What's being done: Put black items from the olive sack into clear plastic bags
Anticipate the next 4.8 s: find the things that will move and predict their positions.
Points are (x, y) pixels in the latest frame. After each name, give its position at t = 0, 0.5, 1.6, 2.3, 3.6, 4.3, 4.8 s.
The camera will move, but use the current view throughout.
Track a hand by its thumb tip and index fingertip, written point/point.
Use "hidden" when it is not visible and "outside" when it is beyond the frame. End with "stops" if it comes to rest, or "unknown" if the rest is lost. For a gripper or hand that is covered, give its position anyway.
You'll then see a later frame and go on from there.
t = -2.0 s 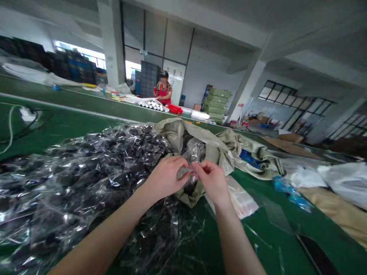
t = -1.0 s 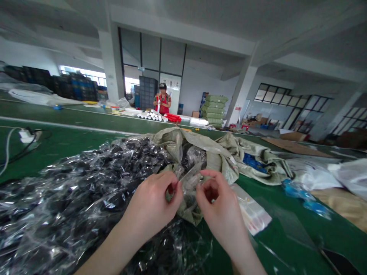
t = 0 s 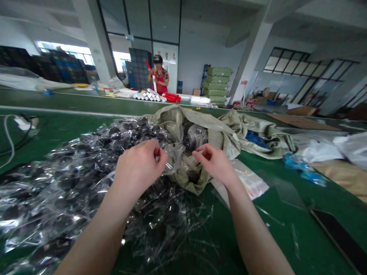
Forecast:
small clear plastic bag: (177, 159) (174, 159) (180, 165) (182, 164) (189, 164) (187, 160) (187, 159)
round black item: hidden (193, 175) (186, 168) (188, 162) (187, 156) (185, 152) (184, 150)
left hand: (161, 152)/(157, 159) (163, 154)/(161, 160) (175, 158)/(174, 166) (178, 159)/(175, 169) (182, 158)/(179, 166) (189, 158)/(183, 149) (185, 155)/(182, 148)
right hand: (195, 154)/(197, 155) (198, 180)/(197, 175) (184, 173)/(186, 161) (187, 169)/(187, 159) (194, 154)/(199, 139) (196, 154)/(198, 139) (197, 150)/(207, 138)

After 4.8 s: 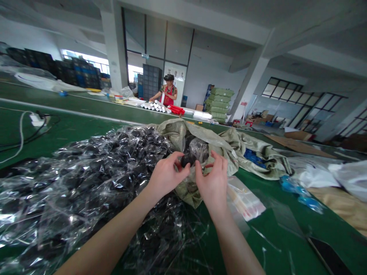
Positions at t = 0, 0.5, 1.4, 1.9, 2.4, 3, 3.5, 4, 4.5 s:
small clear plastic bag: (189, 170) (187, 173) (190, 174) (195, 178) (194, 190) (191, 179) (188, 178) (186, 175) (187, 178)
round black item: (187, 160) (188, 165) (187, 185) (193, 193) (190, 203) (184, 190) (185, 188) (184, 185) (188, 187)
left hand: (188, 166)/(185, 158) (184, 161)/(188, 166) (190, 159)/(187, 163) (188, 167)/(188, 172) (194, 187)/(194, 184) (185, 171)/(183, 173) (184, 171)/(182, 173) (180, 169)/(177, 171) (178, 169)/(178, 166)
right hand: (200, 162)/(208, 152) (197, 164)/(194, 170) (203, 163)/(201, 168) (203, 162)/(203, 171) (200, 172)/(203, 180) (202, 175)/(201, 174) (197, 176)/(195, 173) (199, 170)/(197, 171) (196, 169)/(193, 169)

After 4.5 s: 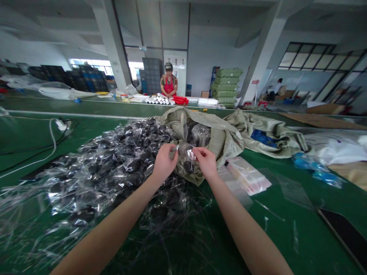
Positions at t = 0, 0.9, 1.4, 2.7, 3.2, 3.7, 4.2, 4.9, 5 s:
small clear plastic bag: (186, 159) (193, 161) (195, 155) (207, 151) (196, 148) (196, 149) (197, 152) (199, 148) (200, 147)
round black item: (188, 167) (193, 168) (195, 163) (207, 158) (196, 153) (196, 153) (198, 154) (199, 152) (199, 151)
thin clear adhesive backing strip: hidden (192, 149) (179, 137) hidden hidden hidden hidden hidden hidden
left hand: (177, 151)/(177, 149) (189, 147)/(189, 149) (166, 132)/(167, 135) (198, 145)/(199, 145) (188, 138)/(189, 140) (185, 141)/(188, 142) (185, 145)/(189, 147) (195, 146)/(198, 146) (194, 145)/(196, 145)
right hand: (193, 149)/(192, 151) (194, 151)/(189, 152) (205, 143)/(200, 145) (221, 134)/(219, 134) (207, 141)/(207, 144) (207, 141)/(207, 138) (210, 144)/(208, 146) (212, 142)/(207, 141) (216, 139)/(214, 130)

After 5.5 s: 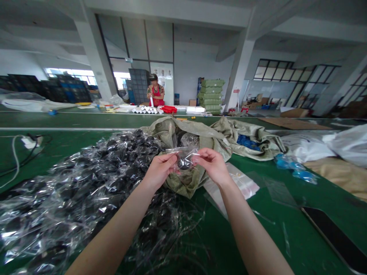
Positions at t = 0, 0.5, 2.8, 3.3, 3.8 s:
crumpled translucent sack liner: (189, 141) (189, 141) (189, 141) (189, 141) (194, 151)
left hand: (178, 157)/(179, 163) (177, 158)/(177, 167) (160, 146)/(165, 141) unknown
right hand: (194, 159)/(197, 157) (195, 159)/(193, 155) (213, 197)/(218, 190) (216, 194)/(218, 194) (218, 189)/(216, 191)

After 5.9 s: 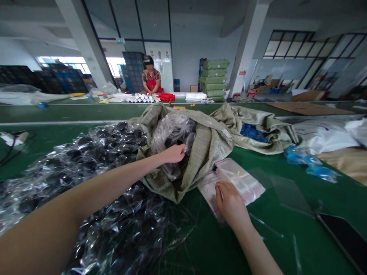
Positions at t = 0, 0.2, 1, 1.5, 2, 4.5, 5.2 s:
small clear plastic bag: (215, 189) (214, 189) (215, 190) (214, 191) (215, 189) (175, 189) (141, 163)
crumpled translucent sack liner: (171, 137) (171, 135) (169, 126) (167, 128) hidden (164, 118) (164, 118)
right hand: (217, 188)/(213, 189) (218, 187)/(214, 190) (218, 188)/(214, 189) (219, 189)/(214, 189) (219, 188)/(215, 186) (185, 169)/(175, 168) (142, 152)/(150, 165)

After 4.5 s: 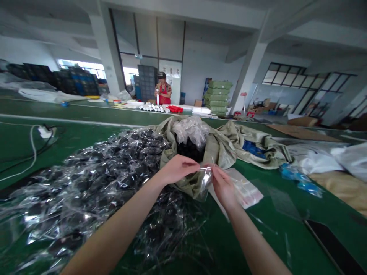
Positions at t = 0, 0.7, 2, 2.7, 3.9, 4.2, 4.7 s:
small clear plastic bag: (203, 182) (180, 161) (181, 170) (185, 163) (183, 157) stops
left hand: (200, 169)/(201, 171) (174, 157)/(166, 159) (185, 166)/(188, 167) (177, 157)/(178, 159) (178, 159)/(172, 169) (176, 159)/(169, 170) (177, 160)/(168, 172)
right hand: (210, 169)/(200, 168) (184, 154)/(186, 164) (183, 160)/(184, 168) (192, 160)/(195, 168) (185, 163)/(189, 172) (189, 163)/(194, 172) (185, 166)/(190, 177)

